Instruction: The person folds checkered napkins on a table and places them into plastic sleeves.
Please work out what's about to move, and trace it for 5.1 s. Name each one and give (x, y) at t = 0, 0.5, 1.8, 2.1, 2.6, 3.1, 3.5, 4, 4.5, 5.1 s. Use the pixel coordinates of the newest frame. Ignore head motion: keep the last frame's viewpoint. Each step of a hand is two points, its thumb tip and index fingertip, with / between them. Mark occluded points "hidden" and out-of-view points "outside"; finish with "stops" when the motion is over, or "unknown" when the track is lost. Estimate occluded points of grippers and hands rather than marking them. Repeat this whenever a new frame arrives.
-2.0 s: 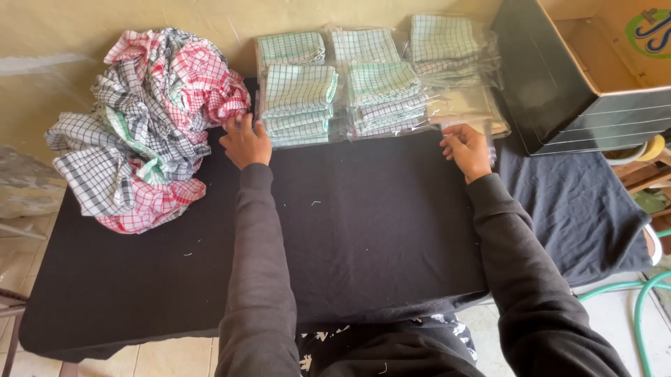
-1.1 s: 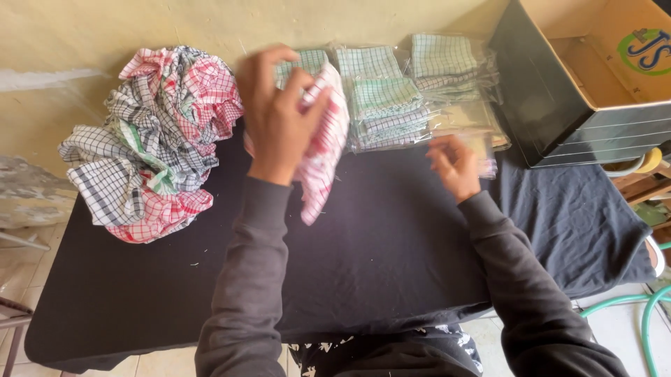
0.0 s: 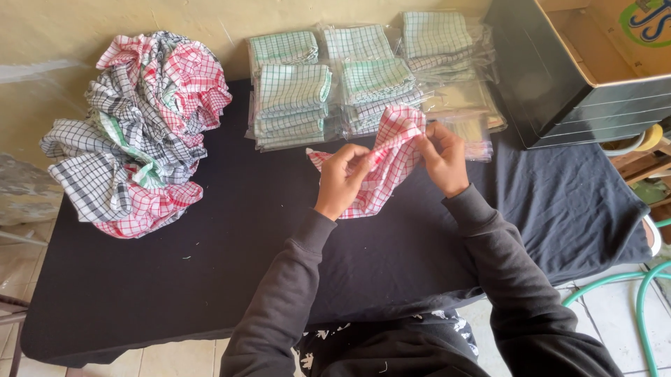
red and white checkered napkin: (384, 163) (378, 177) (396, 185) (363, 170) (383, 178) (366, 211) stops
left hand: (374, 156)/(373, 156) (377, 132)/(381, 129) (247, 121)/(244, 141) (221, 100)/(227, 110) (214, 116)/(220, 123) (257, 149)/(267, 139) (264, 159)/(260, 145) (283, 198)/(282, 191) (267, 182)/(255, 170) (263, 187)/(262, 174)
right hand: (418, 133)/(420, 145) (396, 149)/(391, 141) (487, 132)/(487, 129) (518, 108)/(502, 120) (544, 114)/(519, 118) (460, 129)/(454, 127) (458, 136)/(457, 120) (435, 162)/(436, 141) (444, 165)/(444, 143) (451, 168)/(445, 163)

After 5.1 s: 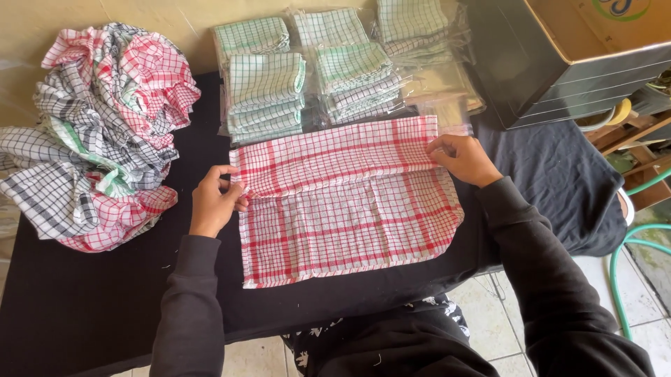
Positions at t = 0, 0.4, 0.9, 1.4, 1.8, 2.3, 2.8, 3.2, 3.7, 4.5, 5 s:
left hand: (241, 186)/(239, 172) (238, 200)/(246, 186) (238, 208)/(241, 187) (249, 222)/(249, 227) (309, 171)/(295, 146) (283, 175)/(266, 151) (259, 196)/(236, 172) (263, 255)/(237, 229) (244, 257)/(231, 236) (250, 275)/(228, 248) (235, 231)/(221, 213)
right hand: (433, 153)/(426, 148) (433, 158)/(431, 152) (427, 151)/(424, 145) (375, 167)/(362, 156) (356, 173)/(349, 147) (391, 157)/(396, 131) (427, 185)/(425, 158) (446, 219)/(466, 184) (460, 194)/(461, 203) (463, 223)/(467, 202) (448, 183)/(445, 167)

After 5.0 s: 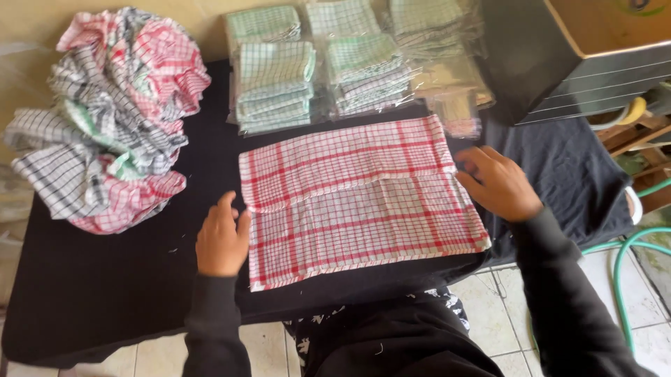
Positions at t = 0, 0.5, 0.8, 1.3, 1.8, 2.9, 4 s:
red and white checkered napkin: (359, 202) (363, 198) (364, 199) (361, 199) (361, 199) (355, 195) (357, 170)
left hand: (246, 214)/(233, 196) (249, 151)/(248, 141) (251, 147)/(243, 135) (307, 163)/(298, 140) (284, 168)/(275, 143) (254, 263)/(257, 260) (255, 159)/(252, 160)
right hand: (459, 176)/(458, 160) (442, 126)/(444, 108) (437, 122)/(438, 109) (385, 151)/(383, 127) (412, 145)/(421, 120) (485, 239)/(477, 238) (447, 135)/(448, 133)

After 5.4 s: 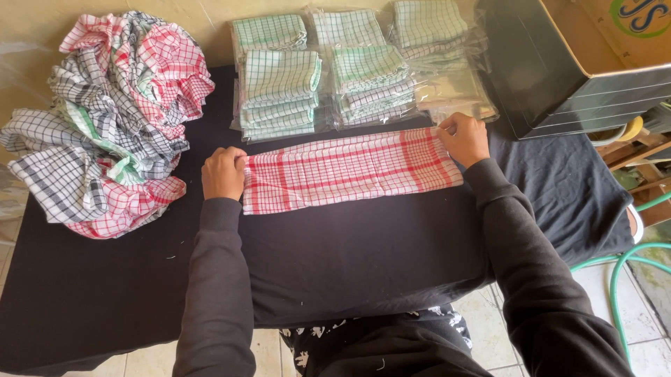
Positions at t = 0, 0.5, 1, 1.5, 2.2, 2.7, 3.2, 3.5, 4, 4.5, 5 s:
left hand: (240, 160)/(242, 158) (245, 159)/(243, 157) (290, 159)/(288, 154) (289, 150)/(288, 149) (311, 164)/(314, 151) (290, 179)/(279, 152) (302, 159)/(308, 138) (351, 174)/(343, 148) (286, 168)/(271, 147) (278, 160)/(255, 152) (268, 148)/(255, 146)
right hand: (438, 132)/(441, 127) (441, 130)/(439, 125) (390, 142)/(389, 136) (383, 137)/(394, 133) (373, 158)/(369, 134) (400, 154)/(410, 128) (394, 144)/(388, 128) (355, 170)/(351, 143) (410, 155)/(419, 128) (371, 146)/(368, 125) (319, 165)/(313, 150)

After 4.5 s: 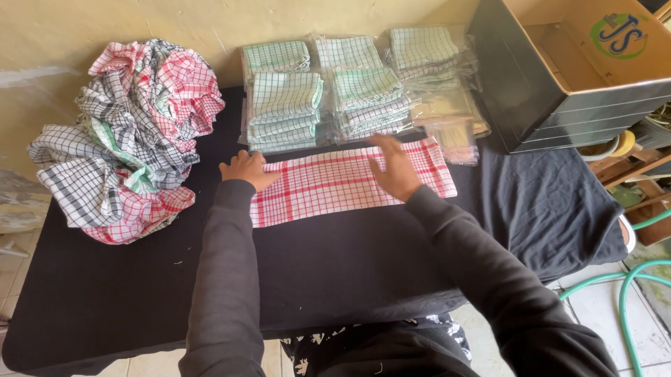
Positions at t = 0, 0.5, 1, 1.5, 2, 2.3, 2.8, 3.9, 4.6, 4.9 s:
red and white checkered napkin: (350, 183) (351, 180) (388, 176) (378, 173) (390, 174) (384, 179) (384, 180) (378, 183) (378, 183) (389, 181)
left hand: (283, 173)/(261, 166) (274, 161)/(262, 160) (344, 136)/(345, 136) (337, 202)/(327, 176) (356, 205)/(346, 189) (342, 208)/(341, 198) (343, 209)/(342, 202) (370, 196)/(361, 167) (345, 169)/(332, 147) (343, 159)/(336, 155)
right hand: (371, 160)/(368, 140) (321, 177)/(315, 163) (338, 160)/(335, 157) (387, 150)/(392, 153) (418, 152)/(428, 150) (413, 165)/(423, 162) (417, 165)/(429, 164) (385, 182)/(386, 155) (380, 178)/(379, 152) (347, 206)/(345, 169)

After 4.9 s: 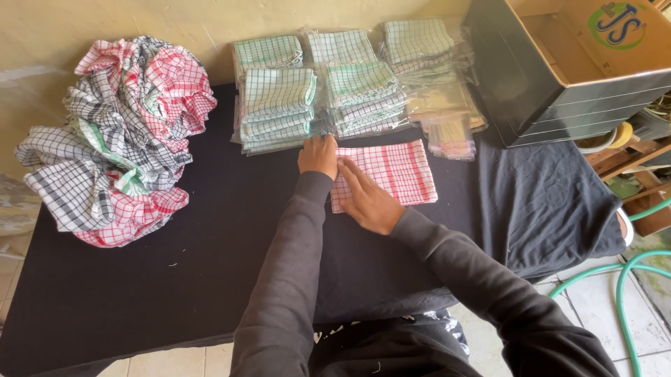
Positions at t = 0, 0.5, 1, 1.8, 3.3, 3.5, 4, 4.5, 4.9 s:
red and white checkered napkin: (384, 176) (381, 174) (396, 172) (398, 172) (396, 179) stops
left hand: (337, 154)/(330, 150) (350, 153)/(332, 135) (388, 131)/(373, 117) (380, 199)/(385, 169) (397, 230)/(404, 209) (397, 233)/(407, 210) (375, 190)/(386, 180) (376, 193)/(384, 183) (377, 196)/(383, 186)
right hand: (341, 202)/(337, 164) (341, 224)/(334, 207) (368, 163)/(381, 135) (403, 173)/(412, 162) (384, 180)/(375, 161) (385, 177)/(375, 157) (447, 130)/(449, 124) (454, 134)/(458, 124) (454, 128)/(460, 130)

